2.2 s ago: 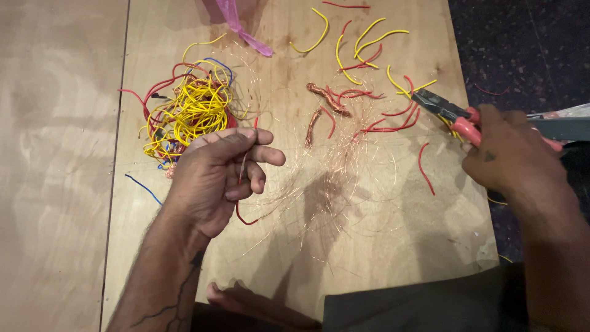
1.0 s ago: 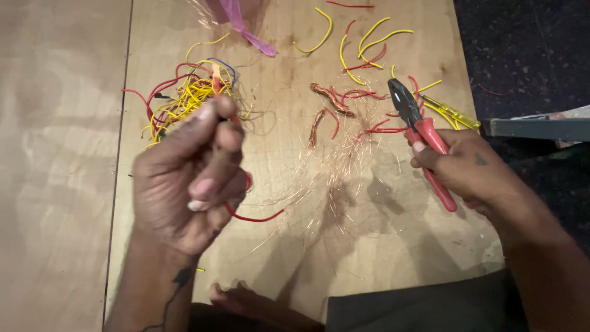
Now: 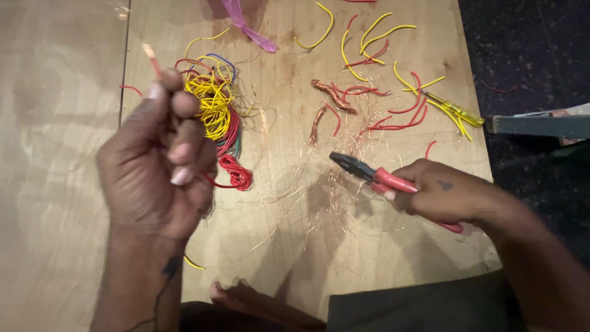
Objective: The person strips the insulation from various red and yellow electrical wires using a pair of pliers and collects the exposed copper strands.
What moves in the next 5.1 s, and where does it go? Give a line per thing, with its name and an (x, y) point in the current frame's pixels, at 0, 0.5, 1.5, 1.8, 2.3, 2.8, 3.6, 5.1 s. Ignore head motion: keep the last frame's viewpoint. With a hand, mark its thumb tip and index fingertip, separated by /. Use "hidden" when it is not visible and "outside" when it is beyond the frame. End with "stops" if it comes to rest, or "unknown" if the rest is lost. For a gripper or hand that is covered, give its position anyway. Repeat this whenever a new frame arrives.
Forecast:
red-handled pliers: (387, 182) (374, 158) (376, 158) (374, 160) (369, 161) (416, 117) (437, 109) (398, 162)
red wire with copper strands: (175, 134) (305, 170) (297, 172) (299, 173) (306, 166) (323, 168) (218, 153) (310, 173)
left hand: (147, 89)/(171, 85) (313, 141)/(329, 147) (304, 138)/(318, 145) (306, 139)/(321, 147) (314, 142)/(328, 148) (327, 153)/(341, 163) (206, 100)/(234, 103) (316, 152)/(328, 159)
right hand: (390, 206)/(378, 194) (374, 175)/(370, 180) (372, 173)/(371, 178) (373, 174)/(365, 178) (364, 170)/(359, 174) (407, 124)/(396, 132) (436, 115)/(418, 127) (407, 196)/(414, 196)

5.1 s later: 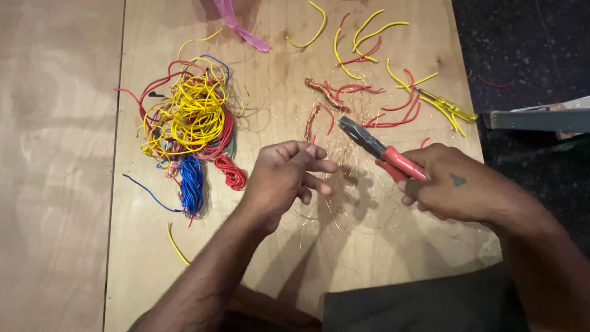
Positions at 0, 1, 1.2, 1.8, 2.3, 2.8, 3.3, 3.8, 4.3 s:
red-handled pliers: (391, 161) (397, 145) (382, 153) (380, 154) (375, 155) (374, 150) (441, 109) (422, 121) (400, 144)
red wire with copper strands: (304, 173) (311, 159) (320, 164) (324, 154) (329, 145) (332, 147) (338, 166) (260, 137) (298, 139)
left hand: (310, 153)/(322, 159) (319, 134)/(329, 135) (326, 145)/(336, 147) (326, 138)/(338, 143) (331, 136)/(343, 144) (334, 145)/(340, 158) (328, 180)/(338, 181) (253, 140)/(279, 146) (300, 139)/(313, 146)
right hand: (400, 195)/(407, 195) (398, 165)/(390, 168) (388, 177)/(377, 171) (376, 169)/(374, 164) (373, 172)/(365, 171) (368, 166)/(362, 169) (427, 116)/(421, 120) (417, 134)/(410, 132) (396, 157)/(397, 156)

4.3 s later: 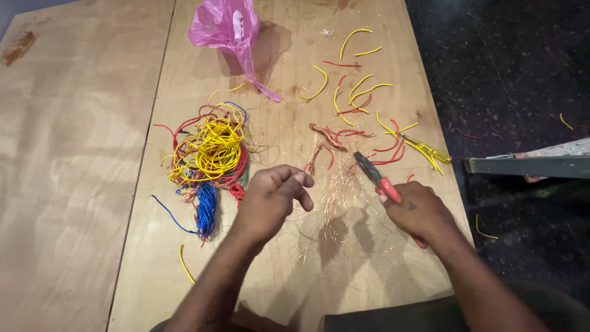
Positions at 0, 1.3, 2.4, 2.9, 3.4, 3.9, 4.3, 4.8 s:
red-handled pliers: (386, 189) (364, 193) (400, 172) (394, 203) (376, 193) (366, 193) (367, 187) (386, 171)
red wire with copper strands: (300, 177) (306, 175) (275, 162) (298, 170) (307, 178) (313, 177) (318, 178) (324, 178)
left hand: (302, 177)/(312, 184) (306, 175)/(315, 183) (275, 160)/(287, 164) (299, 169)/(309, 177) (309, 177)/(319, 185) (312, 179)/(321, 186) (318, 181)/(327, 190) (322, 182)/(328, 192)
right hand: (383, 200)/(385, 200) (361, 204)/(353, 200) (392, 178)/(390, 187) (401, 223)/(406, 220) (375, 207)/(373, 213) (361, 207)/(356, 203) (362, 199)/(355, 192) (376, 177)/(373, 183)

